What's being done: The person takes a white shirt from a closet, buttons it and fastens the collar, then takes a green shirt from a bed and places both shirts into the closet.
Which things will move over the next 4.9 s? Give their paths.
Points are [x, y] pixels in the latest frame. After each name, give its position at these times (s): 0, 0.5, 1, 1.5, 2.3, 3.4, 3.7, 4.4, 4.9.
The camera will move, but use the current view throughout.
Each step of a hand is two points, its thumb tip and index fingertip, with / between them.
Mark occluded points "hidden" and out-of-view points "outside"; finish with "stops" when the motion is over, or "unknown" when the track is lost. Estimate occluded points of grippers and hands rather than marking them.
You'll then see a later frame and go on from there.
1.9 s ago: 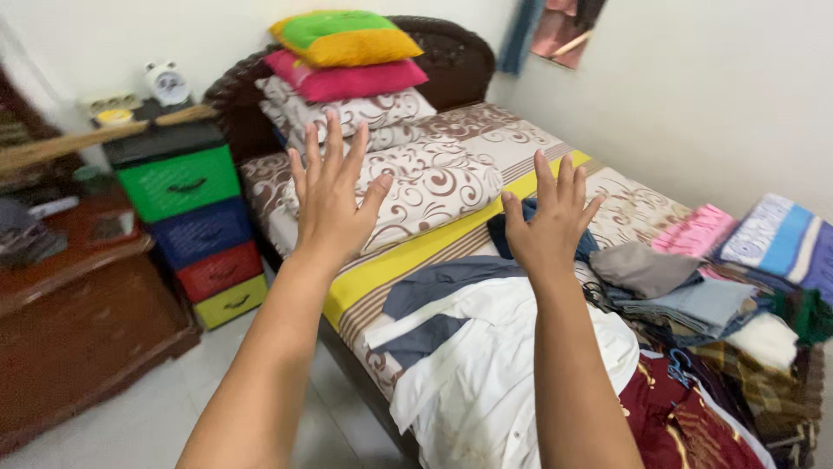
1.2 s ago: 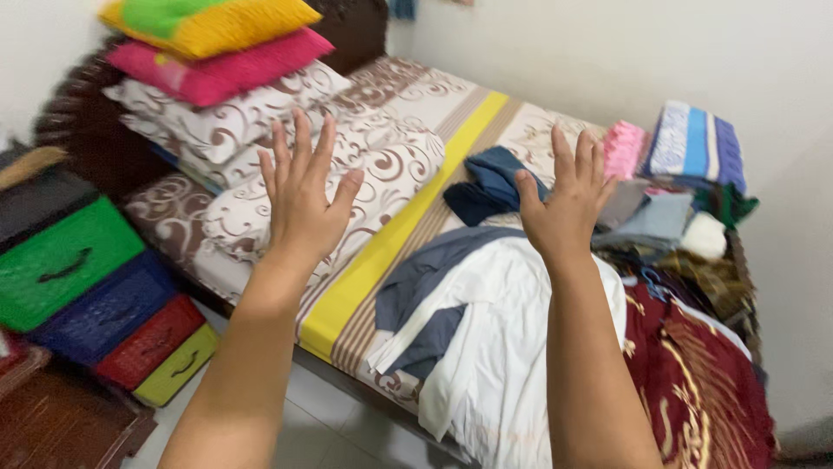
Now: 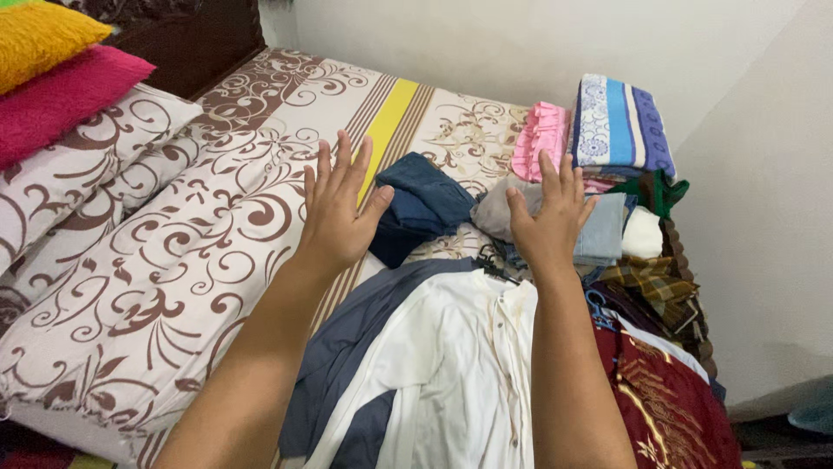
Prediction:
left hand: [389, 191]/[364, 139] [374, 153]/[357, 102] [358, 162]/[357, 119] [398, 221]/[398, 197] [426, 308]/[421, 299] [447, 355]/[447, 337] [437, 357]/[449, 344] [436, 338]/[439, 332] [443, 338]/[445, 331]
right hand: [510, 195]/[543, 152] [512, 184]/[548, 144] [501, 233]/[544, 200] [532, 297]/[574, 277] [512, 350]/[534, 337] [460, 365]/[455, 358] [489, 364]/[504, 348] [508, 316]/[511, 311] [502, 330]/[510, 326]

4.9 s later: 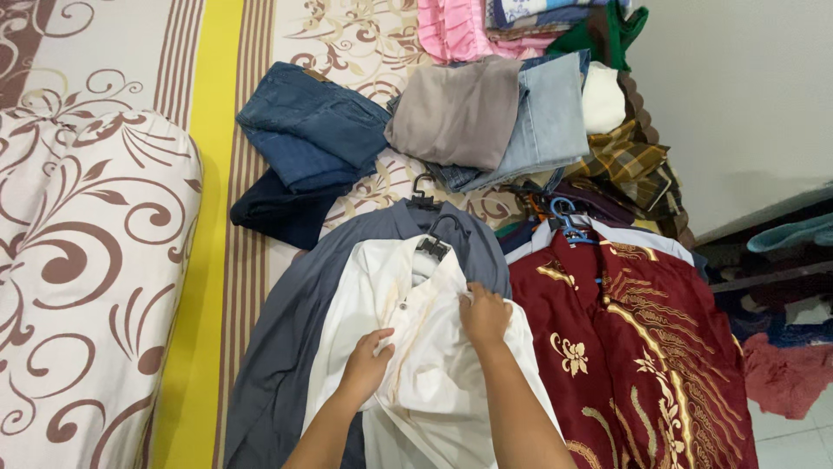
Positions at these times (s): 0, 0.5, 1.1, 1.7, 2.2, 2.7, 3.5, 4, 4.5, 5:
white button-up shirt on black hanger: [427, 371] [430, 393] outside outside outside outside outside outside outside outside
left hand: [391, 347]/[391, 332] [382, 344]/[385, 322] [322, 333]/[323, 260] outside unknown
right hand: [461, 298]/[469, 287] [487, 301]/[494, 293] outside unknown

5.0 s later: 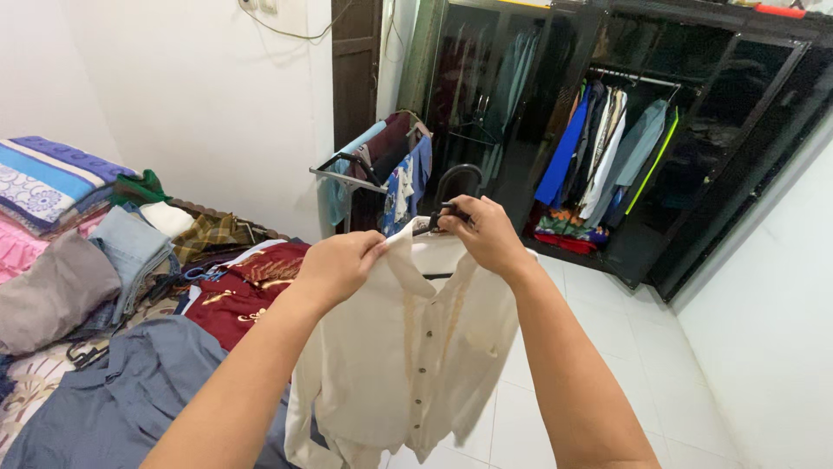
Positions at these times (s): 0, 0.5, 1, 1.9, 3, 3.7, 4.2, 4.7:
white button-up shirt on black hanger: [404, 352] [388, 338] [381, 338] [364, 329] [371, 342] [401, 334] [421, 332] [426, 339]
left hand: [385, 246]/[381, 246] [374, 241]/[374, 253] [358, 238]/[359, 249] [295, 223]/[291, 227] [302, 280]/[305, 216] [321, 243]/[328, 222] [402, 249]/[395, 250] [441, 256]/[447, 261]
right hand: [444, 220]/[446, 216] [423, 219]/[455, 202] [420, 241]/[427, 241] [465, 221]/[470, 211] [419, 191]/[418, 184] [469, 198]/[469, 193] [480, 207]/[479, 200] [477, 199]/[474, 189]

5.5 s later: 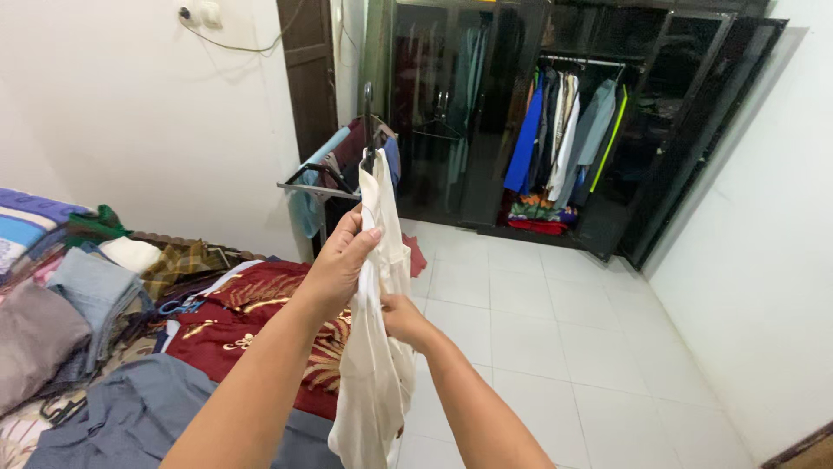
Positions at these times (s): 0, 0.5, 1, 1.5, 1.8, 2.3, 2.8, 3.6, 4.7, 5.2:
white button-up shirt on black hanger: [375, 332] [378, 339] [457, 315] [574, 294] [624, 276] [637, 229] [602, 196] [625, 168] [614, 129] [608, 121]
left hand: [375, 230]/[381, 210] [402, 235]/[402, 237] [517, 189]/[507, 200] [636, 184]/[626, 174] [659, 178]/[645, 164] [610, 170]/[602, 162] [597, 157]/[592, 150] [621, 147]/[612, 140] [598, 109]/[592, 103] [599, 108]/[594, 103]
right hand: [373, 309]/[367, 304] [401, 266]/[396, 258] [508, 215]/[506, 222] [652, 195]/[632, 200] [697, 193]/[677, 196] [689, 194]/[682, 197] [647, 171]/[645, 170] [653, 150]/[649, 150] [636, 114]/[638, 113] [632, 107]/[633, 106]

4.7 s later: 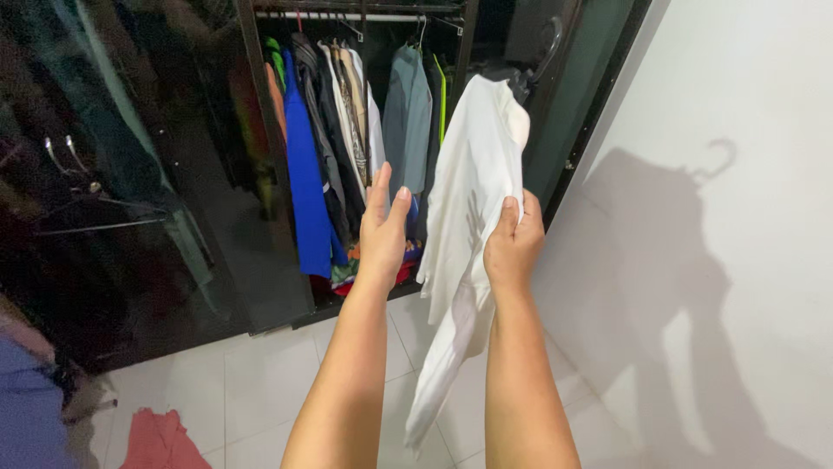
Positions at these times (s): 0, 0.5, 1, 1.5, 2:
white button-up shirt on black hanger: [466, 241] [440, 195] [456, 135] [428, 115] [377, 117]
left hand: [407, 192]/[389, 166] [409, 160]/[392, 139] [437, 121]/[419, 107] [399, 108]/[383, 100] [343, 103]/[329, 97]
right hand: [511, 199]/[513, 187] [484, 151]/[483, 143] [484, 116]/[481, 109] [447, 106]/[444, 101] [393, 110]/[395, 104]

